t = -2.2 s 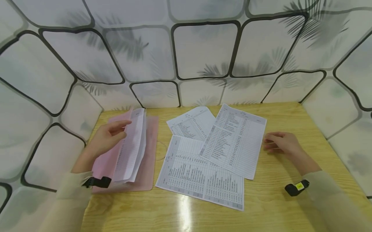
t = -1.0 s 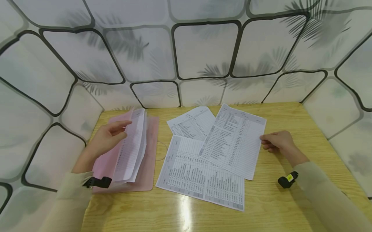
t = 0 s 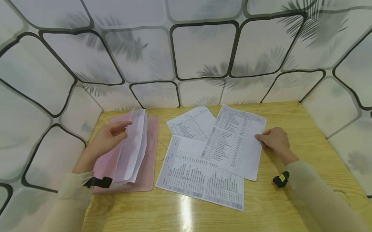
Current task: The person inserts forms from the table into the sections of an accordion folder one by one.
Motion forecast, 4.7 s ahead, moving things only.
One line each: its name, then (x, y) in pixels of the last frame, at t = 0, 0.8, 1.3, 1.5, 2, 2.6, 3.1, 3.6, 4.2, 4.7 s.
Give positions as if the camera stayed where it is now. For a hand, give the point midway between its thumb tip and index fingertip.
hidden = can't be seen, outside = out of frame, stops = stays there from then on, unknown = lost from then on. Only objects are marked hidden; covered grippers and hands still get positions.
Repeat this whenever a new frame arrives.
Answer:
white printed form: (235, 141) (237, 141) (237, 141) (238, 141) (235, 136) (218, 136) (203, 137) (192, 140) (181, 142) (176, 142)
right hand: (258, 139) (261, 132) (261, 133) (261, 134) (256, 130) (239, 128) (225, 127) (213, 129) (203, 132) (198, 133)

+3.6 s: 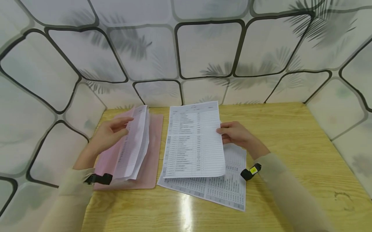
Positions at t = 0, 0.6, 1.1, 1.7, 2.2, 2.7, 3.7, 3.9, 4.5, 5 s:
white printed form: (194, 139) (183, 141) (178, 141) (178, 137) (178, 138) (174, 138) (168, 142) (166, 142) (159, 143) (156, 145)
right hand: (215, 129) (206, 132) (200, 132) (201, 128) (200, 129) (197, 128) (192, 131) (189, 131) (181, 133) (176, 135)

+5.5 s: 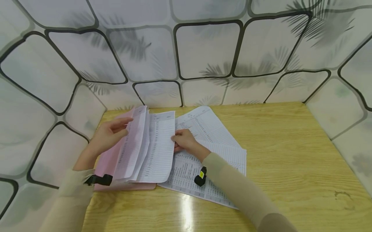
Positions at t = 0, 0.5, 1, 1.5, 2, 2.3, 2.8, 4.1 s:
white printed form: (154, 147) (153, 148) (151, 148) (152, 148) (152, 148) (151, 147) (148, 147) (146, 147)
right hand: (171, 137) (163, 138) (159, 138) (161, 138) (162, 143) (159, 143) (155, 143) (157, 141)

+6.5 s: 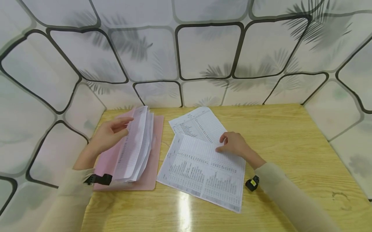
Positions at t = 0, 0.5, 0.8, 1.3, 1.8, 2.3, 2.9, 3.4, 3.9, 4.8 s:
white printed form: (203, 171) (202, 172) (201, 173) (203, 172) (204, 168) (200, 153) (197, 145) (193, 150) (187, 148) (176, 145)
right hand: (219, 145) (219, 148) (219, 147) (221, 146) (221, 148) (219, 141) (216, 140) (210, 143) (205, 141) (195, 142)

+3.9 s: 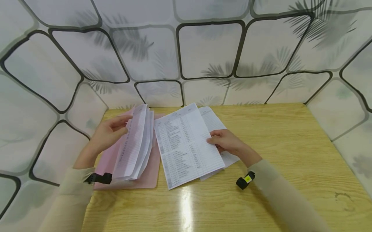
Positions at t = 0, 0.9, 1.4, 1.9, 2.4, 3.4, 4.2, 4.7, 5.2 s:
white printed form: (187, 146) (176, 143) (176, 143) (176, 143) (175, 141) (161, 148) (156, 150) stops
right hand: (206, 140) (196, 142) (196, 140) (196, 138) (195, 138) (179, 150) (166, 154) (160, 154) (164, 148)

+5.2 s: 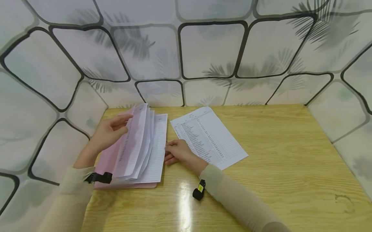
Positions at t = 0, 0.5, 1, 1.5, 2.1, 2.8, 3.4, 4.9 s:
right hand: (164, 148) (160, 149) (157, 149) (153, 149) (154, 148) (184, 140) (213, 132) (229, 137)

